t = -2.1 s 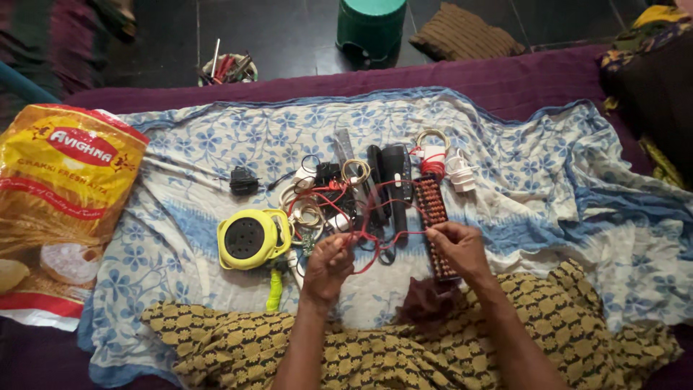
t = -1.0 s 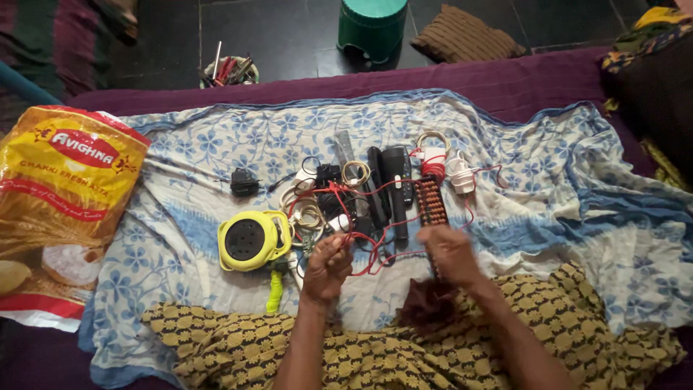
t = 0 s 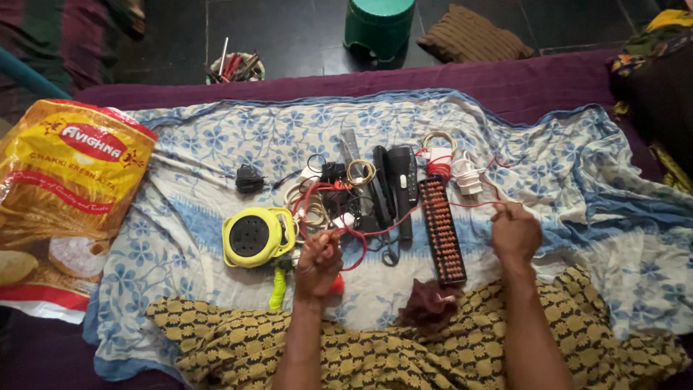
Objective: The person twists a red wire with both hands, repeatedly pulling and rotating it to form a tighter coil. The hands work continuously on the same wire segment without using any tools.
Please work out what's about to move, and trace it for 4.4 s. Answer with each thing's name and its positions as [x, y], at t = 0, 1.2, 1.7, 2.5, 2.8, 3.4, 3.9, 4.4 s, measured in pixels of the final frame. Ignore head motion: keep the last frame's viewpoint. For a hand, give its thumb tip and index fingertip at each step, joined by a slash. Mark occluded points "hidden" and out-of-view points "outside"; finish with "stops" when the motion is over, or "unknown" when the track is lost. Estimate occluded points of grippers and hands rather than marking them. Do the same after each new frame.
thin red wire: [361, 237] [388, 266] [392, 265] [383, 257] [383, 257] [385, 254] [386, 254] [390, 257]
left hand: [322, 239]/[334, 237] [360, 253]/[371, 258] [365, 255]/[377, 263] [363, 248]/[376, 254] [372, 247]/[381, 252] [376, 247]/[381, 245] [381, 250]/[384, 244] [383, 254]/[388, 253]
right hand: [500, 208]/[495, 206] [394, 254]/[389, 248] [453, 203]/[454, 207] [394, 253]/[383, 238] [398, 258]/[389, 254] [393, 254]/[393, 253] [397, 246]/[391, 246] [399, 246]/[395, 241]

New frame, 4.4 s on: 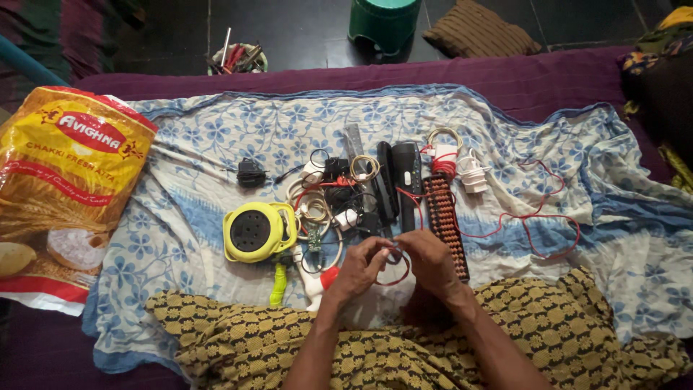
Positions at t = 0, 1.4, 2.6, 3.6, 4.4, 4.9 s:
thin red wire: [394, 255] [373, 230] [375, 233] [381, 238] [383, 240] [376, 236]
left hand: [387, 251]/[392, 250] [355, 231]/[365, 225] [358, 229]/[362, 217] [372, 236]/[374, 230] [371, 238]/[377, 238] [364, 234]/[359, 234]
right hand: [404, 244]/[400, 239] [387, 252]/[383, 242] [397, 240]/[390, 233] [390, 248]/[385, 249] [392, 246]/[398, 248] [383, 258]/[387, 240]

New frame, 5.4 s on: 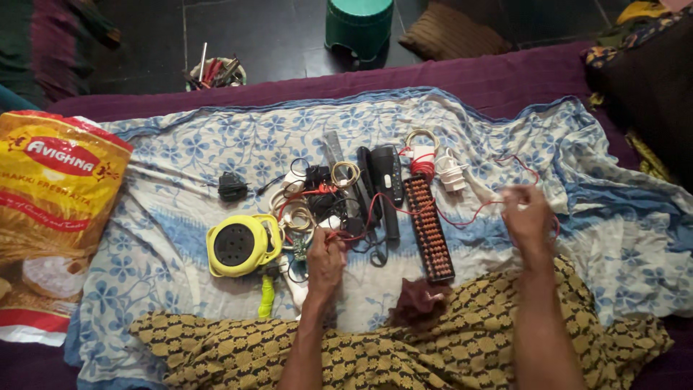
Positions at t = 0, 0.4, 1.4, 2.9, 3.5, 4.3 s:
thin red wire: [363, 230] [365, 231] [338, 225] [350, 234] [358, 226] [363, 235]
left hand: [335, 239]/[336, 236] [335, 238]/[338, 236] [320, 236]/[322, 231] [327, 232]/[332, 227] [332, 223]/[342, 220] [347, 230]/[361, 231]
right hand: [497, 198]/[505, 194] [510, 198]/[516, 195] [602, 225]/[574, 233] [386, 250]/[379, 247] [390, 244]/[387, 241] [394, 237]/[393, 229]

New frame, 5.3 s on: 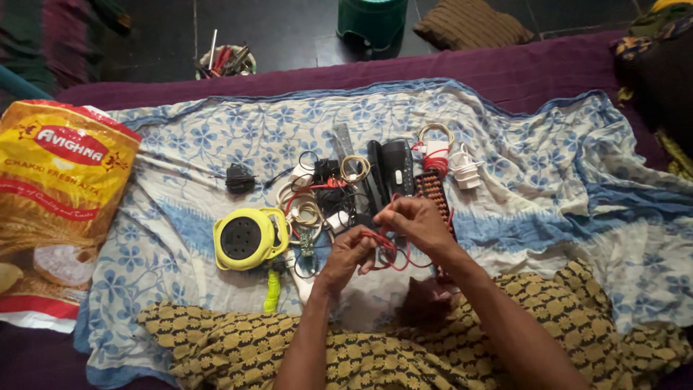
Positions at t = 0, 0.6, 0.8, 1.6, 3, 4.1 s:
thin red wire: [384, 243] [385, 243] [385, 254] [354, 237] [356, 239] [369, 253]
small maroon cloth: [427, 303] [367, 284] [367, 289] [357, 263] [572, 237] [567, 243]
left hand: [369, 237]/[374, 244] [362, 234]/[367, 241] [367, 241]/[369, 248] [328, 224]/[333, 222] [335, 229]/[345, 234] [349, 240]/[353, 247]
right hand: [386, 213]/[382, 218] [531, 128]/[526, 134] [546, 129]/[544, 135] [396, 254]/[395, 251] [503, 222]/[528, 201] [446, 146]/[460, 155]

